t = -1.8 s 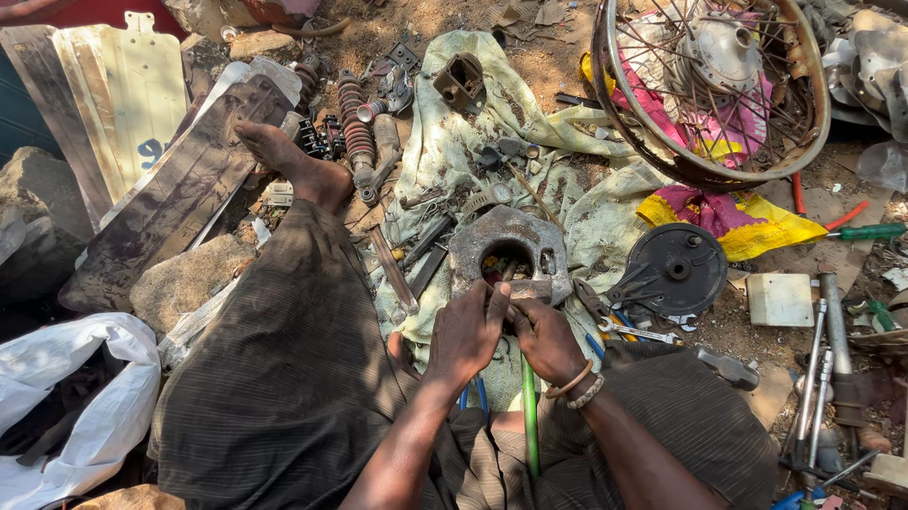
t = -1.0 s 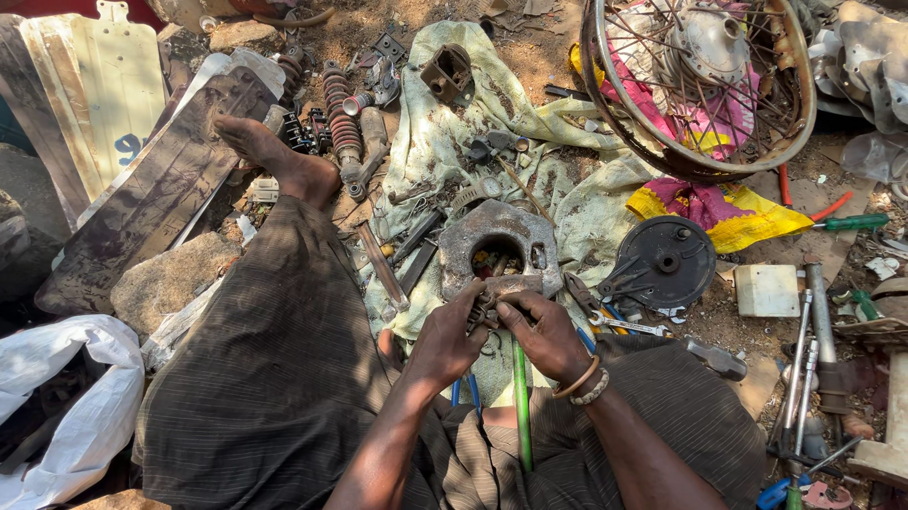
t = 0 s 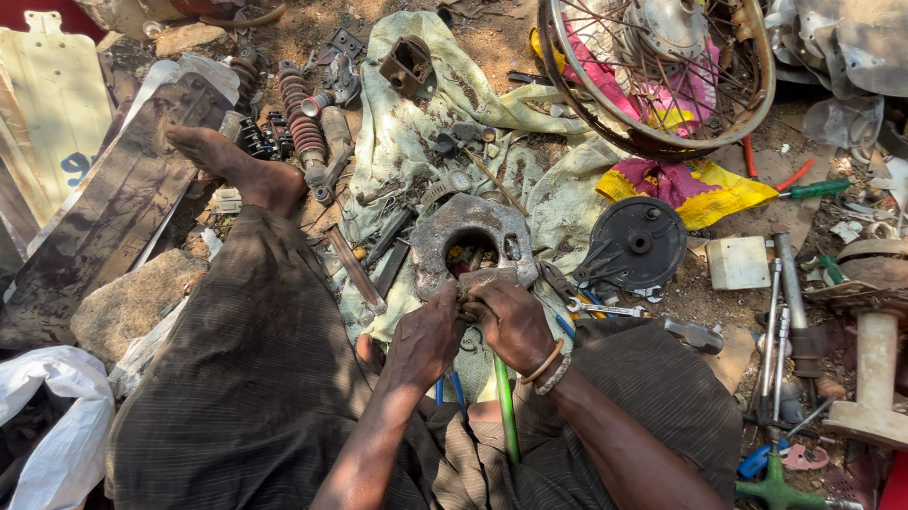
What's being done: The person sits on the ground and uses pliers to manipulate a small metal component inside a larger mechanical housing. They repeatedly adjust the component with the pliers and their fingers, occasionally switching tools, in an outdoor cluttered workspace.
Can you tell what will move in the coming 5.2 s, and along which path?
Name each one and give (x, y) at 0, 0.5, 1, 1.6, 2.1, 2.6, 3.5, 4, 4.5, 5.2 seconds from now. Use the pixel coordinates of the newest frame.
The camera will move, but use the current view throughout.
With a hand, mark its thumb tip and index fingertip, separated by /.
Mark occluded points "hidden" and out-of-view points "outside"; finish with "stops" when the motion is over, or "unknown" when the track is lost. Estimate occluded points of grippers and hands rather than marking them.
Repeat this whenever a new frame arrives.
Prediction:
small rusty metal component: (465, 302) (460, 301) (464, 300) (471, 304) (465, 303) (432, 308) (393, 298) (417, 293) (439, 289) (439, 296)
small silver open-ended wrench: (606, 309) (606, 309) (606, 309) (606, 309) (606, 309) (606, 309) (603, 269) (477, 315) stops
left hand: (457, 314)/(449, 277) (462, 323)/(453, 290) (464, 320)/(455, 299) (452, 313)/(452, 286) (464, 322)/(455, 287) (436, 323)/(431, 303) (395, 309)/(417, 284) (394, 260)/(408, 271) (413, 263)/(439, 272) (412, 277)/(433, 284)
right hand: (475, 307)/(469, 290) (465, 308)/(471, 290) (473, 306)/(470, 294) (491, 313)/(476, 292) (492, 319)/(473, 298) (522, 278)/(523, 273) (593, 272)/(595, 273) (475, 308)/(465, 308) (466, 304)/(456, 324) (466, 310)/(459, 330)

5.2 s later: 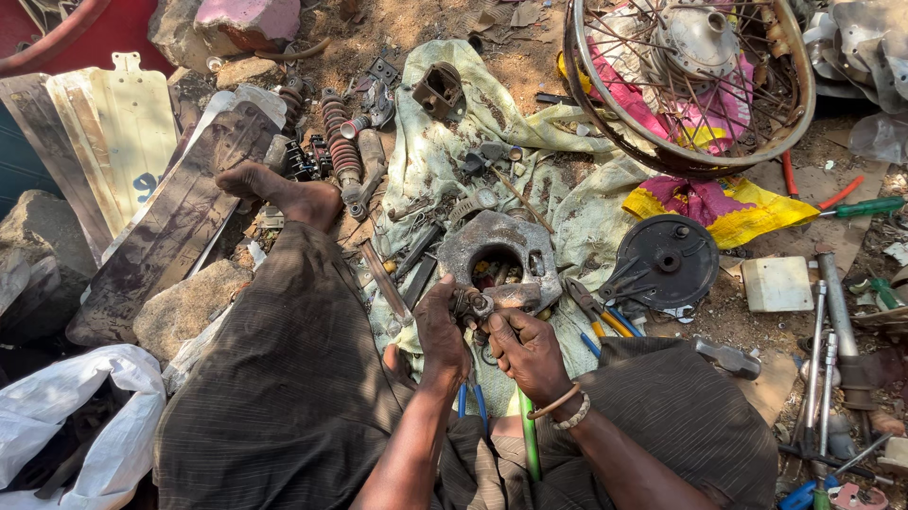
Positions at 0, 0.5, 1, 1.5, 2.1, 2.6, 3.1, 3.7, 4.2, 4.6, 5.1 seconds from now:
small rusty metal component: (467, 305) (475, 370) (463, 308) (467, 308) (468, 326) (464, 312) (468, 315) (468, 334) (470, 311) (472, 309) (481, 306)
small silver open-ended wrench: (504, 330) (504, 377) (494, 346) (492, 346) (518, 327) (489, 352) (486, 352) (504, 346) (501, 333) (505, 322) (515, 320)
left hand: (441, 285)/(462, 292) (490, 356)/(456, 371) (441, 281)/(459, 292) (434, 288)/(462, 299) (465, 330)/(443, 344) (440, 294)/(455, 297) (447, 299)/(465, 310) (474, 309)/(478, 328) (483, 301)/(470, 306) (487, 297)/(465, 317) (498, 296)/(465, 326)
right hand: (493, 318)/(487, 338) (505, 368)/(499, 370) (488, 337)/(482, 347) (488, 334)/(475, 340) (524, 323)/(517, 315) (488, 342)/(475, 344) (486, 337)/(471, 339) (499, 351)/(489, 337) (493, 317)/(481, 334) (490, 322)/(487, 338) (489, 324)/(493, 324)

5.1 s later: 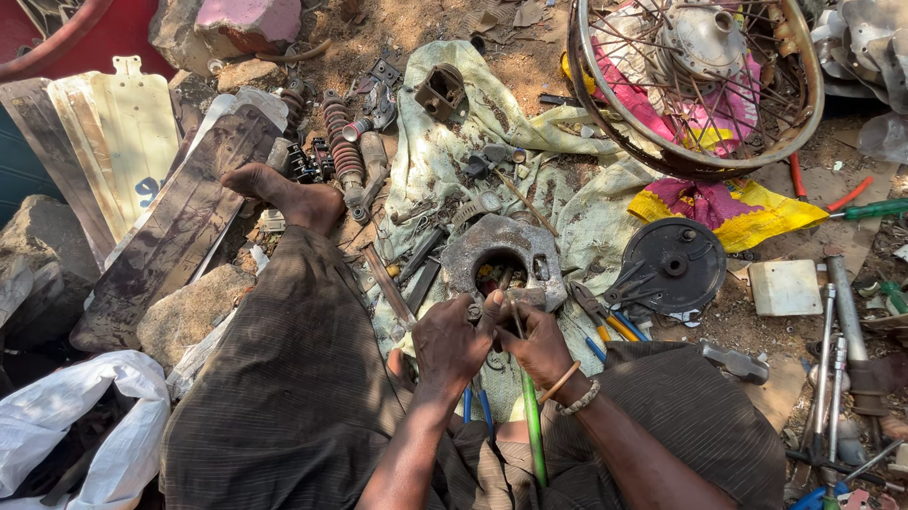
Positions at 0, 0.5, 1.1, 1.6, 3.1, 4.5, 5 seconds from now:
left hand: (502, 300)/(469, 330) (513, 288)/(480, 312) (512, 291)/(484, 313) (510, 293)/(484, 314) (506, 297)/(478, 325) (504, 292)/(476, 313) (503, 293)/(480, 314)
right hand: (494, 328)/(497, 328) (503, 319)/(501, 318) (505, 324)/(503, 310) (499, 328)/(498, 324) (499, 337)/(502, 327) (495, 331)/(494, 327) (500, 328)/(498, 320)

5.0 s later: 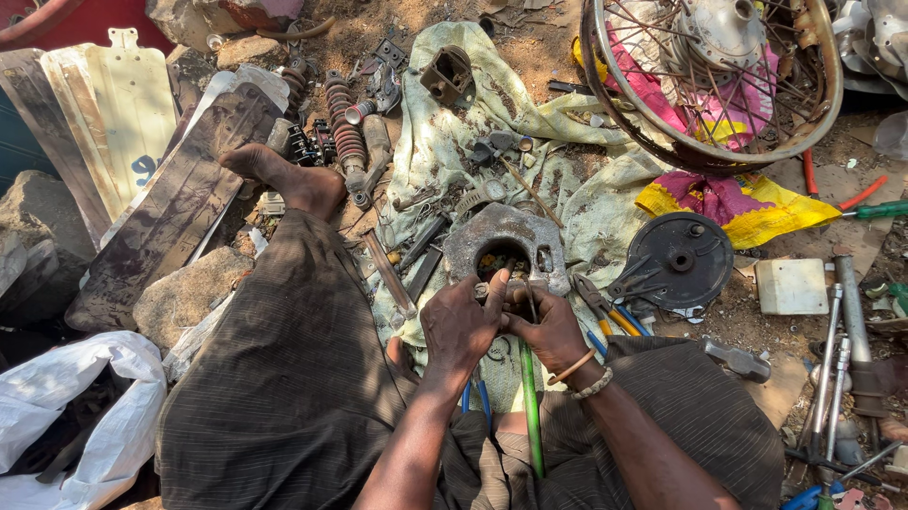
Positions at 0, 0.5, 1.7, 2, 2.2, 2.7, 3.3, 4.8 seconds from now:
small rusty metal component: (492, 293) (496, 296) (497, 303) (498, 304) (498, 304) (500, 304) (502, 305) (401, 333)
small silver open-ended wrench: (533, 307) (535, 308) (535, 310) (528, 311) (535, 312) (532, 312) (530, 316) (578, 344)
left hand: (508, 280)/(484, 301) (510, 281)/(481, 306) (492, 276)/(481, 297) (493, 275)/(478, 298) (496, 275)/(474, 283) (499, 279)/(476, 287) (500, 288)/(478, 304) (377, 307)/(407, 323)
right hand: (504, 315)/(501, 307) (509, 308)/(509, 308) (508, 309)/(502, 311) (504, 315)/(495, 312) (502, 320)/(502, 303) (500, 318)/(502, 304) (500, 319)/(495, 310) (559, 325)/(550, 304)

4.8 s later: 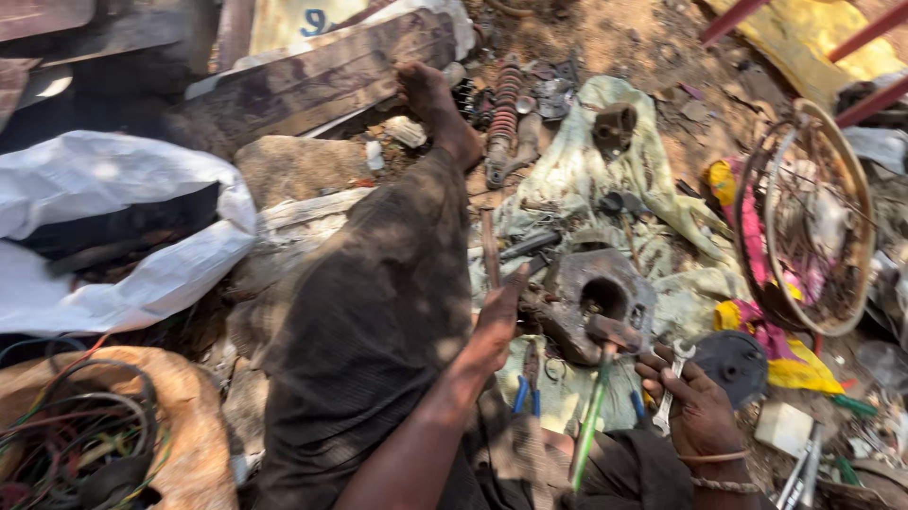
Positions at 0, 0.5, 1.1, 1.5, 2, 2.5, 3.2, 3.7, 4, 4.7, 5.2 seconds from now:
small rusty metal component: (531, 303) (574, 326) (589, 323) (590, 324) (589, 330) (581, 345) (564, 356) (565, 369) (564, 352) (588, 345) (587, 348)
small silver open-ended wrench: (672, 387) (623, 396) (600, 372) (594, 369) (589, 368) (592, 372) (598, 376) (589, 390) (595, 371) (587, 373) (587, 374)
left hand: (524, 270)/(538, 297) (578, 295)/(583, 310) (592, 304)/(586, 305) (597, 311)/(590, 310) (602, 313)/(585, 312) (597, 315)/(573, 332) (578, 329)/(565, 357) (580, 354)/(569, 369) (568, 332)/(553, 354) (593, 315)/(586, 335) (597, 320)/(576, 337)
right hand: (667, 364)/(656, 344) (620, 366)/(599, 373) (603, 353)/(578, 360) (597, 352)/(572, 359) (585, 356)/(568, 364) (593, 363)/(583, 366) (587, 374)/(589, 389) (592, 403)/(587, 375) (586, 403)/(598, 369) (591, 366)/(571, 374) (590, 366)/(573, 375)

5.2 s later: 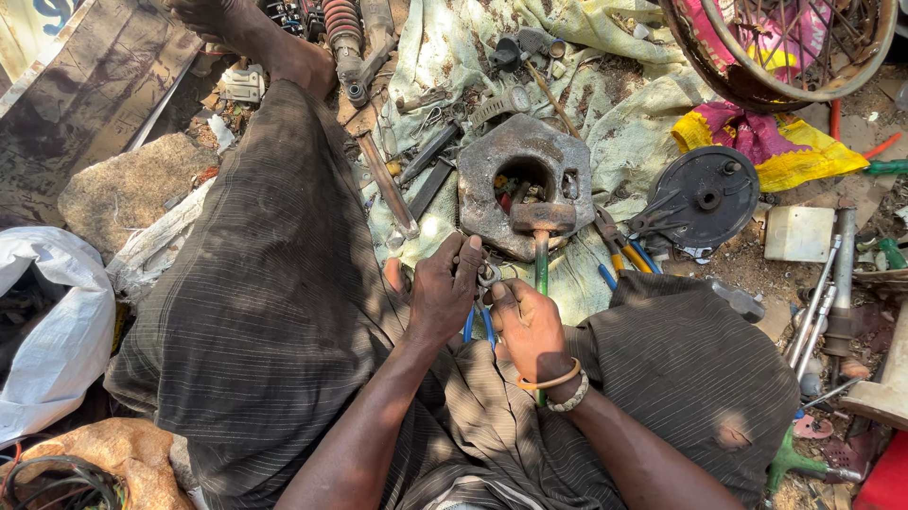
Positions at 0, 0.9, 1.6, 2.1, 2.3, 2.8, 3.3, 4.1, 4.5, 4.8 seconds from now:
small rusty metal component: (482, 272) (449, 270) (479, 273) (477, 281) (474, 299) (468, 276) (477, 268) (469, 282) (465, 250) (472, 247)
small silver open-ended wrench: (498, 296) (522, 300) (495, 290) (495, 299) (504, 312) (487, 294) (487, 281) (496, 293) (500, 277) (499, 271)
left hand: (477, 240)/(473, 263) (452, 231)/(457, 264) (472, 242)/(475, 259) (475, 246)/(468, 273) (481, 271)/(464, 305) (457, 230)/(472, 251) (466, 237)/(463, 254) (480, 261)/(451, 291) (449, 206)/(472, 239) (465, 212)/(480, 228)
right hand: (494, 289)/(487, 301) (506, 304)/(510, 292) (489, 282)/(480, 299) (487, 294)/(490, 293) (484, 319)/(489, 308) (485, 289)/(476, 297) (482, 275)/(470, 291) (489, 295)/(497, 302) (490, 271)/(477, 274) (492, 266)/(478, 276)

